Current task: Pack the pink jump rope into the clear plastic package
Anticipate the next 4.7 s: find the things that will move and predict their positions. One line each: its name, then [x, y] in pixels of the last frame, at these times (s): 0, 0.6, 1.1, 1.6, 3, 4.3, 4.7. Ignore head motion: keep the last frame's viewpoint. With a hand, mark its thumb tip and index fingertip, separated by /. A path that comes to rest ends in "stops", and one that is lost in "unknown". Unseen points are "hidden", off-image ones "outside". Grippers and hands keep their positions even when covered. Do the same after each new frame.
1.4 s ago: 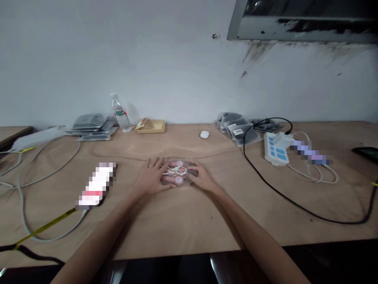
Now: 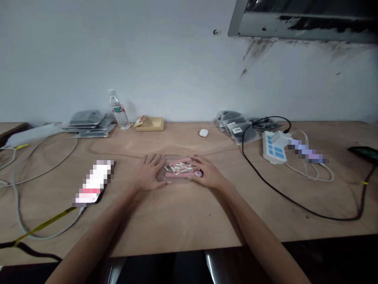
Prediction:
pink jump rope: [182, 168] [187, 166] [187, 165] [193, 159] [181, 168] [178, 170] [178, 169]
clear plastic bag: [167, 169] [167, 167] [168, 166] [168, 160] [177, 144] stops
left hand: [170, 183]/[168, 161] [169, 180]/[168, 163] [167, 179]/[171, 164] [165, 168]/[165, 162] [168, 167]/[165, 156] [173, 175]/[176, 163] [172, 177]/[166, 158]
right hand: [189, 177]/[185, 162] [192, 174]/[189, 161] [191, 173]/[187, 160] [198, 164]/[194, 154] [185, 177]/[182, 163] [178, 177]/[177, 158] [188, 179]/[185, 157]

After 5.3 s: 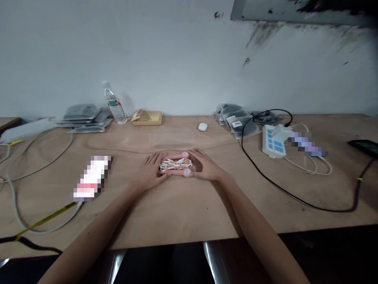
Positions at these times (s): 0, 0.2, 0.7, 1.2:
left hand: [170, 173]/[166, 155] [170, 173]/[169, 157] [175, 178]/[172, 157] [178, 177]/[173, 158]

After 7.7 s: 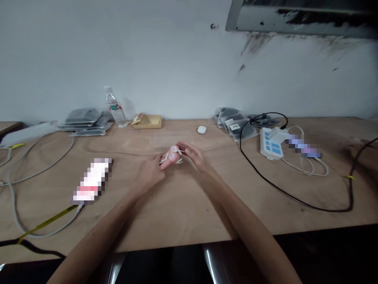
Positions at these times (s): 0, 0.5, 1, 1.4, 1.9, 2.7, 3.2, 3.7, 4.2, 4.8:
pink jump rope: [171, 157] [175, 168] [176, 165] [175, 166] [173, 166] [174, 166] [174, 166] [173, 169] [180, 170] [181, 168]
clear plastic bag: [173, 140] [173, 140] [173, 140] [173, 140] [173, 140] [173, 140] [173, 140] [173, 140] [173, 140] [165, 150]
left hand: [167, 170]/[168, 159] [177, 177]/[175, 158] [171, 170]/[171, 159] [168, 171]/[168, 157] [167, 171]/[157, 157] [168, 171]/[161, 157] [168, 171]/[165, 158] [168, 173]/[167, 160] [177, 172]/[174, 156] [152, 151]/[148, 145]
right hand: [184, 150]/[176, 144] [180, 174]/[177, 155] [180, 171]/[181, 153] [183, 170]/[182, 153] [183, 171]/[183, 153] [185, 175]/[184, 154] [184, 174]/[184, 153] [176, 179]/[172, 160] [180, 182]/[177, 160] [184, 178]/[178, 163]

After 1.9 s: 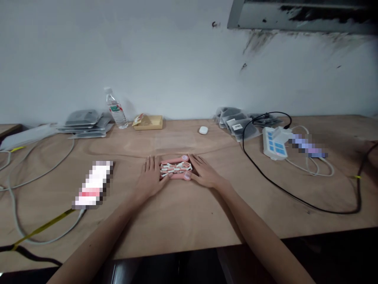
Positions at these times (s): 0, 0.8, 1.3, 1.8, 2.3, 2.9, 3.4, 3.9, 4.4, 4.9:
pink jump rope: [175, 168] [176, 168] [176, 168] [176, 171] [182, 172] [184, 171] [188, 171] [188, 171] [186, 165] [181, 166]
clear plastic bag: [174, 140] [174, 140] [174, 140] [174, 140] [174, 140] [166, 152] [157, 158] [162, 167] [165, 166] [167, 166]
left hand: [169, 174]/[159, 159] [170, 174]/[163, 159] [170, 174]/[167, 161] [170, 176]/[169, 162] [179, 174]/[176, 158] [154, 154]/[150, 147] [146, 157]/[146, 153] [154, 164]/[159, 156] [169, 178]/[163, 158] [172, 177]/[164, 159]
right hand: [185, 174]/[185, 155] [187, 178]/[186, 156] [187, 177]/[186, 155] [178, 182]/[174, 163] [182, 185]/[180, 162] [186, 180]/[180, 165] [193, 179]/[185, 164] [191, 181]/[188, 156] [188, 172]/[189, 153] [191, 164]/[187, 153]

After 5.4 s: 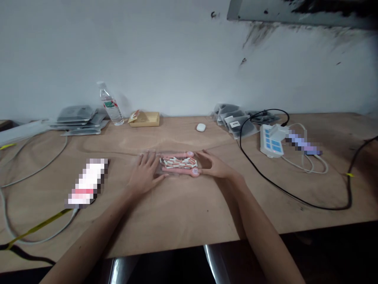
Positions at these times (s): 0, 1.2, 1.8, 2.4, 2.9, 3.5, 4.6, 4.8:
pink jump rope: [178, 163] [168, 165] [162, 164] [162, 164] [161, 164] [160, 163] stops
right hand: [196, 171]/[193, 150] [180, 176]/[178, 157] [174, 175]/[177, 156] [179, 171]/[176, 160] [192, 157]/[186, 152] [182, 169]/[179, 159] [175, 175]/[176, 156] [176, 174]/[177, 156]

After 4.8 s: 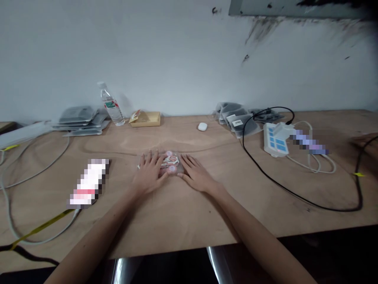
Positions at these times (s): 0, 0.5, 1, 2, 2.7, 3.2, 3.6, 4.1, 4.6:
pink jump rope: [160, 162] [161, 162] [174, 166] [174, 166] [174, 166] [176, 163] [172, 161] stops
clear plastic bag: [162, 163] [163, 162] [175, 166] [174, 167] [174, 167] [176, 163] [174, 162] stops
left hand: [170, 171]/[166, 155] [155, 163]/[157, 156] unknown
right hand: [177, 175]/[178, 156] [182, 168]/[180, 157] [191, 165]/[185, 155] [191, 166]/[186, 156] [190, 163]/[188, 152] [194, 157]/[194, 149] [196, 156]/[193, 156] [194, 158]/[188, 153] [191, 172]/[190, 155]

